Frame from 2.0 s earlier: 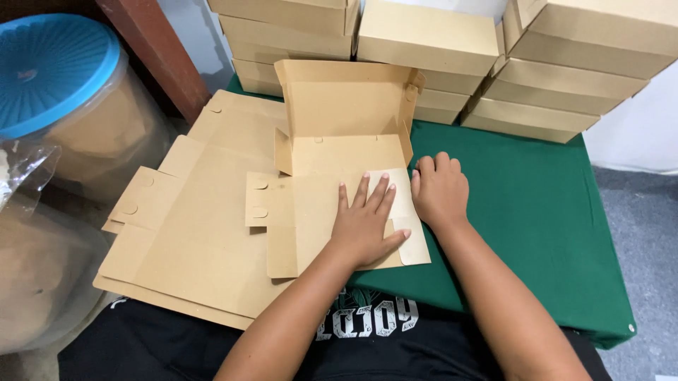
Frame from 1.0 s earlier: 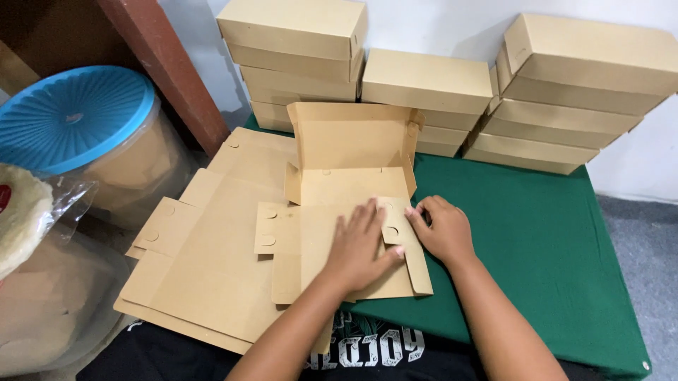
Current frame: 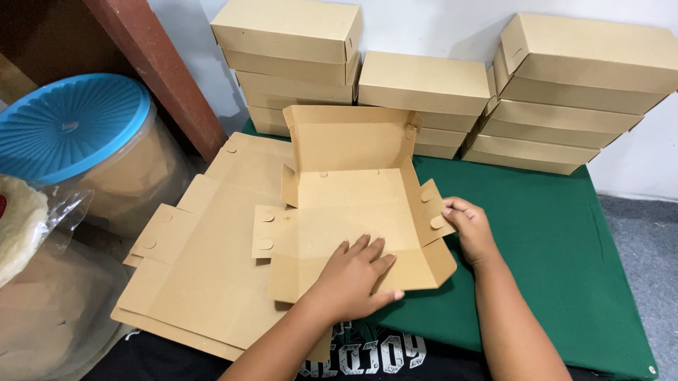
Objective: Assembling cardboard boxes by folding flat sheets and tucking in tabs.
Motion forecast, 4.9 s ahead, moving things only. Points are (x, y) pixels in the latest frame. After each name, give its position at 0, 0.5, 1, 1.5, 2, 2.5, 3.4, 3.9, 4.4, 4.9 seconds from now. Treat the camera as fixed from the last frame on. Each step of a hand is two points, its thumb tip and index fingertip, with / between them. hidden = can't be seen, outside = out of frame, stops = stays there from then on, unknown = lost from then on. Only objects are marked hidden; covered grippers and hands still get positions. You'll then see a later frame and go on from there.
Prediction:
brown cardboard folding box with lid and tabs: (350, 201) (352, 192) (345, 194) (342, 187) (334, 176) (340, 175) (334, 216) (326, 214) (328, 211) (325, 216)
left hand: (401, 295)/(392, 258) (369, 238)/(372, 236) (421, 270)/(401, 234) (401, 218)/(391, 227) (388, 203)/(388, 219) (385, 208)/(391, 226) (406, 248)/(412, 268) (396, 229)/(390, 236) (289, 173)/(241, 145) (251, 185)/(248, 178)
right hand: (446, 211)/(434, 210) (454, 197)/(449, 199) (439, 204)/(436, 211) (436, 206)/(436, 219) (414, 199)/(421, 212) (411, 199)/(424, 213) (410, 233)/(432, 238) (404, 221)/(417, 232) (421, 210)/(423, 224) (424, 209)/(427, 223)

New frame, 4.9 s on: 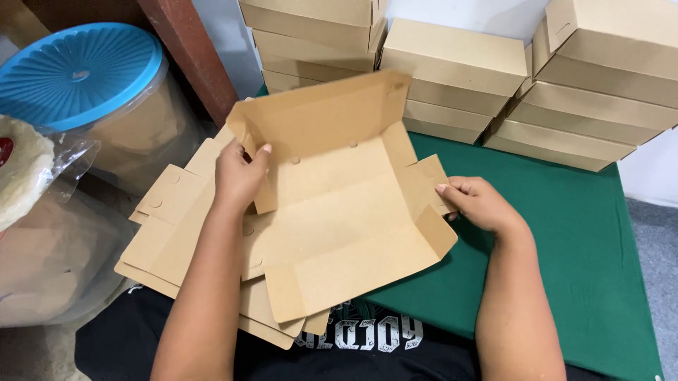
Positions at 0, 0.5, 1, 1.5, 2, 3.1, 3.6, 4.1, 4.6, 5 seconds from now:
brown cardboard folding box with lid and tabs: (335, 190) (378, 136) (365, 140) (363, 138) (361, 137) (361, 132) stops
left hand: (262, 151)/(259, 144) (413, 195)/(389, 164) (417, 207)/(409, 205) (397, 182)/(397, 190) (402, 178)/(397, 173) (401, 184)/(401, 171) (405, 183)/(404, 171) (407, 182)/(404, 170) (404, 181)/(401, 168) (402, 179)/(404, 170)
right hand: (439, 193)/(441, 208) (468, 177)/(463, 181) (452, 185)/(455, 198) (421, 185)/(417, 191) (415, 189)/(411, 190) (410, 188)/(412, 189) (415, 186)/(416, 187) (419, 182)/(418, 184) (414, 185)/(414, 186) (409, 183)/(412, 182)

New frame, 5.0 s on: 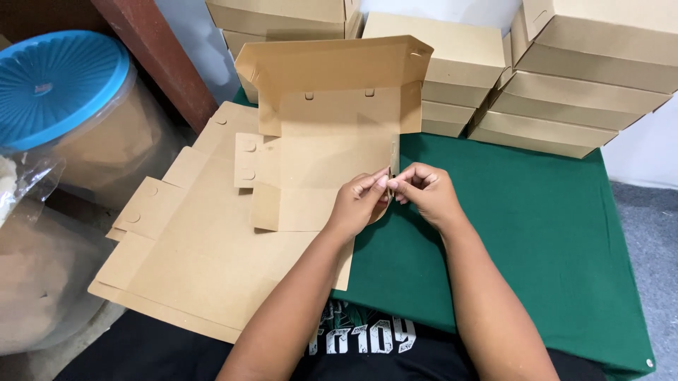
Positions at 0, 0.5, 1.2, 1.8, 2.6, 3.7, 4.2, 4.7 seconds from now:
brown cardboard folding box with lid and tabs: (335, 133) (340, 125) (354, 160) (350, 158) (352, 168) (352, 170) (346, 168) (343, 169)
left hand: (383, 179)/(386, 170) (387, 144)/(388, 133) (423, 193)/(426, 190) (425, 189)/(407, 171) (428, 175)/(425, 174) (365, 155)/(358, 133) (362, 147)/(359, 97) (448, 144)/(401, 153)
right hand: (391, 184)/(394, 183) (388, 187)/(396, 175) (427, 159)/(444, 151) (421, 173)/(417, 165) (455, 148)/(489, 119) (529, 139)/(482, 123) (427, 163)/(431, 150) (428, 163)/(428, 163)

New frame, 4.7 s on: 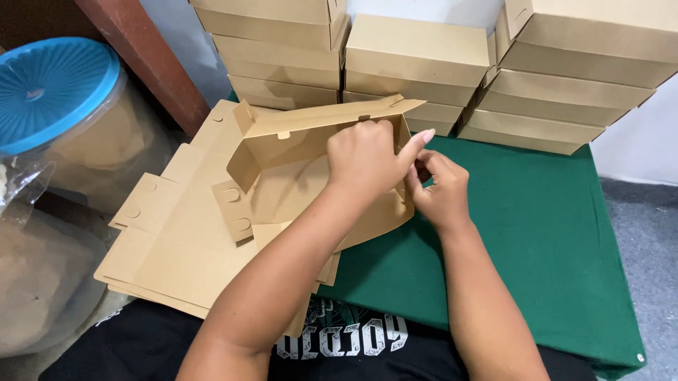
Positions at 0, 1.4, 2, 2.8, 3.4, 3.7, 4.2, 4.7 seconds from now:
brown cardboard folding box with lid and tabs: (326, 167) (347, 150) (342, 145) (334, 143) (336, 142) (331, 140) stops
left hand: (426, 141)/(382, 151) (408, 143)/(408, 139) (394, 160)/(394, 156) (385, 159)/(384, 158) (388, 164)/(385, 163) (385, 167)/(385, 164) (386, 173)/(388, 162) (385, 173)/(389, 159)
right hand: (410, 161)/(410, 161) (447, 140)/(440, 156) (415, 155)/(416, 161) (409, 159)/(415, 168) (402, 161)/(404, 168) (394, 160)/(398, 168) (396, 163)/(399, 168) (401, 160)/(400, 165)

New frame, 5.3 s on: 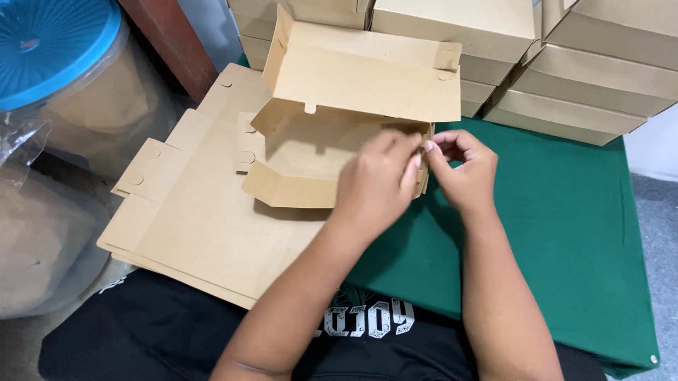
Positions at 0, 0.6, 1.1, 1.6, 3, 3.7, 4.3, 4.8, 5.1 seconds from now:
brown cardboard folding box with lid and tabs: (352, 114) (372, 162) (380, 145) (322, 151) (365, 107) (347, 120) (348, 120) (342, 119) (342, 118)
left hand: (414, 165)/(418, 140) (364, 123)/(371, 122) (328, 93)/(320, 98) (280, 129)/(263, 110) (361, 164)/(363, 157) (392, 148)/(385, 143) (393, 196)/(375, 153) (382, 172)/(377, 154) (386, 152)/(383, 141)
right hand: (429, 144)/(434, 142) (467, 128)/(459, 129) (462, 134)/(439, 145) (448, 166)/(414, 133) (460, 143)/(457, 109) (420, 156)/(422, 120) (415, 157)/(418, 150) (411, 157)/(409, 139) (408, 155)/(419, 143)

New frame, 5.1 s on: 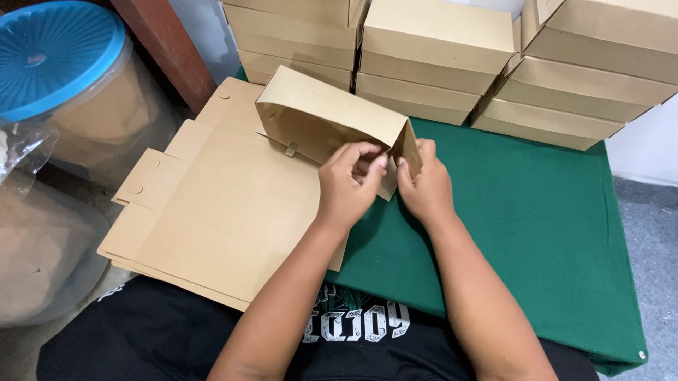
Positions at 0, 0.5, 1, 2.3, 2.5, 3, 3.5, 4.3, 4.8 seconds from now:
brown cardboard folding box with lid and tabs: (337, 127) (335, 122) (330, 119) (337, 115) (337, 115) (337, 118) (335, 111) (339, 105) (345, 106)
left hand: (379, 158)/(376, 148) (384, 150)/(382, 147) (377, 155)/(373, 156) (402, 159)/(407, 130) (400, 163)/(405, 133) (396, 179)/(380, 149) (382, 162)/(380, 158) (387, 147)/(387, 149) (388, 144)/(387, 145)
right hand: (401, 162)/(411, 150) (408, 149)/(416, 152) (394, 156)/(399, 158) (403, 149)/(403, 150) (401, 149)/(398, 149) (409, 146)/(406, 142) (408, 147)/(411, 149) (417, 146)/(416, 161) (413, 147)/(413, 158)

